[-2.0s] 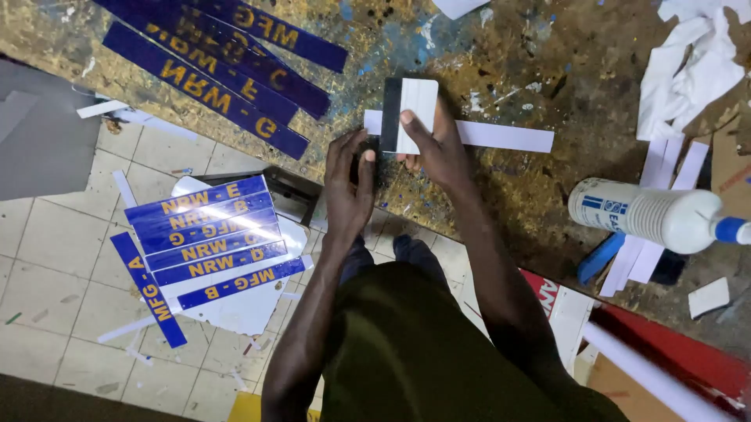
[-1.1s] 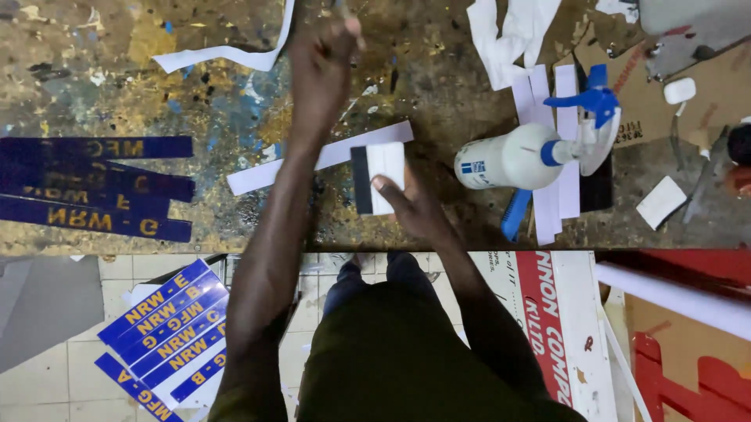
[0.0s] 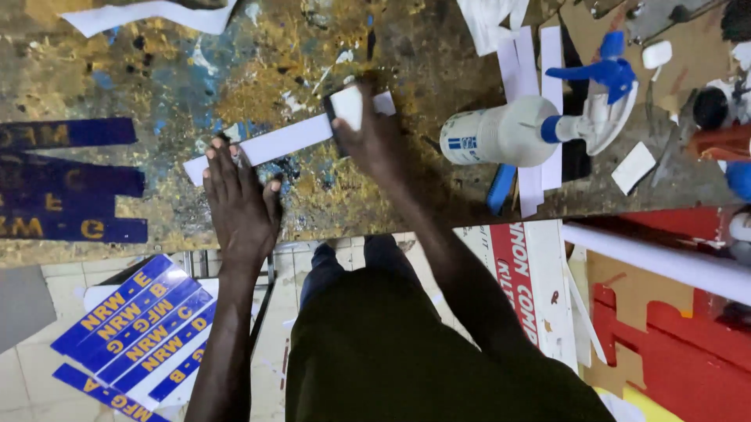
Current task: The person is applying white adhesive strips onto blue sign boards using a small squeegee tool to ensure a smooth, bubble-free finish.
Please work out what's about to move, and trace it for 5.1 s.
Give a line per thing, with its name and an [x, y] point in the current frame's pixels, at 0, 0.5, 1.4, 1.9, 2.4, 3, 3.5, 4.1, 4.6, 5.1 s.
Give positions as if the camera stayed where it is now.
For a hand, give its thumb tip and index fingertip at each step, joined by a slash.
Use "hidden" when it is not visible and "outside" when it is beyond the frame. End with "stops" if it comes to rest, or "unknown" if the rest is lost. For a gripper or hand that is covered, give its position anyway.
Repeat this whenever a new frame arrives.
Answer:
white squeegee with black edge: [347, 115] [257, 132] [404, 99] [325, 111] [419, 94] [367, 113] [369, 113] [224, 147] [214, 166] [329, 199]
left hand: [277, 180]/[238, 146] [274, 183]/[240, 148] [274, 178]/[241, 147] [275, 182]/[240, 149] [268, 183]/[233, 146] [228, 200]/[217, 173] [238, 193]/[217, 173] [221, 205]/[208, 183] [212, 209]/[197, 183] [321, 219]/[338, 234]
right hand: [332, 120]/[350, 79] [262, 157]/[247, 104] [395, 108]/[409, 71] [311, 121]/[322, 101] [412, 91]/[429, 63] [360, 112]/[369, 82] [342, 115]/[368, 77] [198, 147]/[206, 113] [199, 161]/[204, 130] [323, 182]/[325, 156]

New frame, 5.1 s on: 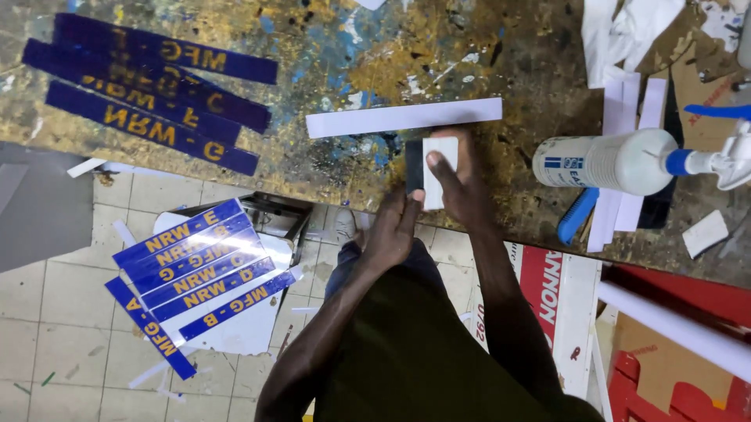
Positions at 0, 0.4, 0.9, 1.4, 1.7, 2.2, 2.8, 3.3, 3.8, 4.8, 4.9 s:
white squeegee with black edge: [432, 172] [439, 195] [382, 109] [511, 111] [466, 113] [361, 120] [334, 129] [436, 163] [441, 170] stops
left hand: [418, 189]/[426, 210] [340, 40]/[292, 11] [360, 144]/[355, 110] [334, 149]/[324, 122] [313, 168]/[322, 146] [316, 164]/[322, 138] [323, 161]/[322, 149] [322, 161]/[315, 131] [446, 231]/[474, 205] [442, 120]/[436, 92] [433, 122]/[424, 97]
right hand: [437, 154]/[436, 134] [439, 183]/[442, 166] [371, 118]/[385, 94] [506, 95]/[526, 83] [456, 100]/[473, 87] [348, 117]/[363, 86] [317, 124]/[327, 102] [445, 143]/[459, 121] [462, 154]/[430, 155] [462, 117]/[471, 94] [450, 120]/[462, 99]

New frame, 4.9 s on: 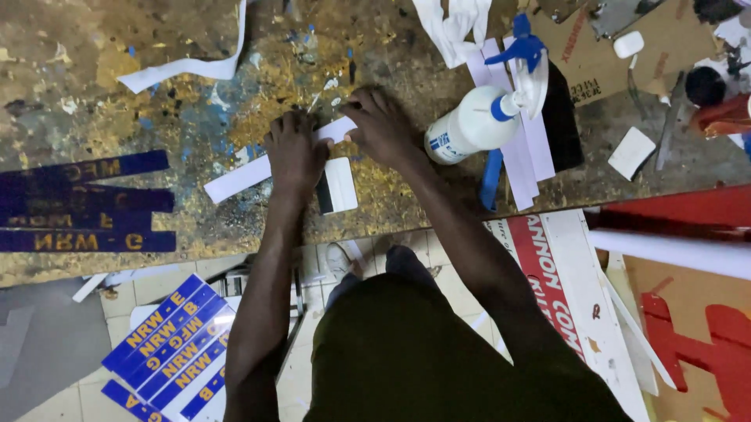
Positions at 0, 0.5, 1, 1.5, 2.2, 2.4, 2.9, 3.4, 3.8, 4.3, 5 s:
blue NRW-A sign with white backing: [293, 152] [288, 151] [261, 151] [205, 188] [251, 286] [267, 303] [266, 339] [274, 274] [250, 290] [194, 329] [190, 371]
left hand: [329, 143]/[313, 125] [320, 148]/[313, 132] [293, 160]/[295, 163] [257, 239]/[221, 229] [317, 261]/[310, 254] [336, 269]/[328, 264] [349, 299]/[342, 289] [333, 250]/[330, 247] [297, 268]/[295, 260] [149, 356]/[151, 345] outside
right hand: [342, 136]/[344, 115] [346, 138]/[346, 120] [364, 138]/[341, 135] [306, 206]/[299, 192] [342, 263]/[336, 245] [362, 268]/[354, 252] [385, 293]/[377, 286] [369, 235]/[366, 227] [346, 236]/[347, 231] [279, 267]/[284, 260] [234, 292]/[238, 287]

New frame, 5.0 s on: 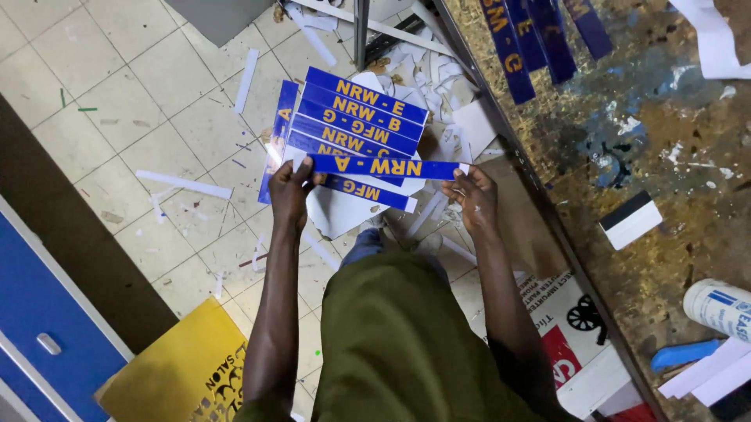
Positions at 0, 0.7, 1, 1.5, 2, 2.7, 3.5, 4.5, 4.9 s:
blue NRW-A sign with white backing: [378, 166] [340, 126] [319, 123] [319, 122] [324, 115] stops
blue NRW-G sign strip: [502, 33] [502, 33] [502, 33] [502, 33] [502, 33] [502, 33] [502, 33] [489, 29] [499, 101]
left hand: [312, 158]/[314, 163] [308, 179]/[307, 174] [301, 177]/[298, 174] [306, 179]/[303, 184] [419, 194]/[422, 190] [502, 116]/[505, 107] [512, 129]/[515, 126] [479, 120]/[480, 110] [525, 132]/[523, 122]
right hand: [457, 168]/[457, 168] [369, 119]/[370, 102] [348, 147]/[347, 136] [360, 163]/[359, 156] [424, 153]/[385, 160] [556, 73]/[578, 50] [531, 83]/[557, 62] [494, 108]/[507, 95] [567, 153]/[559, 147]

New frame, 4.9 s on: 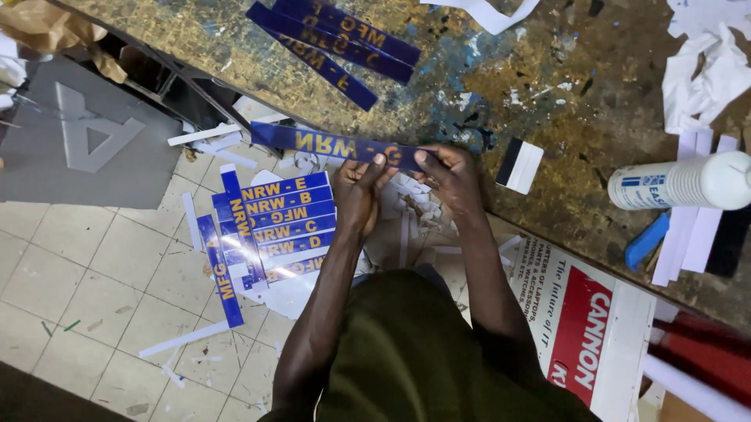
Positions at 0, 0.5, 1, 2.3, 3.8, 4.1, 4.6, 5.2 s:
blue NRW-G sign strip: [346, 148] [403, 160] [438, 187] [470, 193] [447, 152] [464, 147] [544, 146] [486, 131]
left hand: [382, 157]/[377, 149] [434, 173]/[433, 165] [491, 195]/[482, 181] [502, 193]/[499, 176] [371, 183]/[373, 173] [387, 175]/[388, 166] [453, 141]/[457, 133] [385, 145]/[384, 136]
right hand: [417, 155]/[413, 152] [504, 174]/[485, 167] [533, 194]/[508, 183] [552, 193]/[545, 196] [538, 177]/[530, 159] [502, 187]/[502, 167] [489, 159]/[487, 143] [589, 110]/[574, 95]

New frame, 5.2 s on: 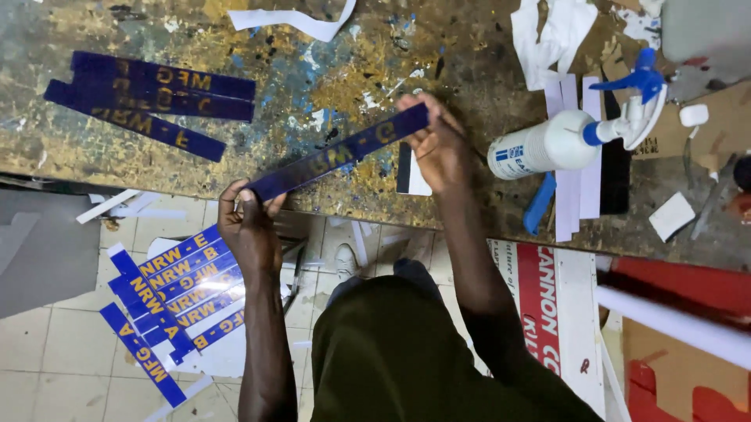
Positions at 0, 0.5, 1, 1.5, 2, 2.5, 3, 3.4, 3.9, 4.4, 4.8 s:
blue NRW-G sign strip: [338, 154] [314, 142] [317, 138] [326, 149] [369, 150] [351, 146] [325, 166] [343, 172] [357, 176] [347, 183] [343, 174]
left hand: [244, 193]/[243, 183] [221, 183]/[221, 173] [227, 180]/[229, 170] [238, 188]/[240, 178] [275, 178]/[277, 167] [256, 187]/[257, 174] [226, 195]/[227, 186] [237, 184]/[241, 174] [247, 175]/[252, 163] [243, 189]/[246, 178] [238, 184]/[242, 173]
right hand: [429, 107]/[416, 92] [412, 137]/[404, 121] [408, 171]/[439, 108] [478, 154]/[421, 138] [314, 204]/[284, 177] [341, 178]/[309, 152] [453, 146]/[434, 125] [452, 160]/[427, 152] [475, 159]/[442, 158] [456, 161]/[423, 164] [432, 175]/[425, 159]

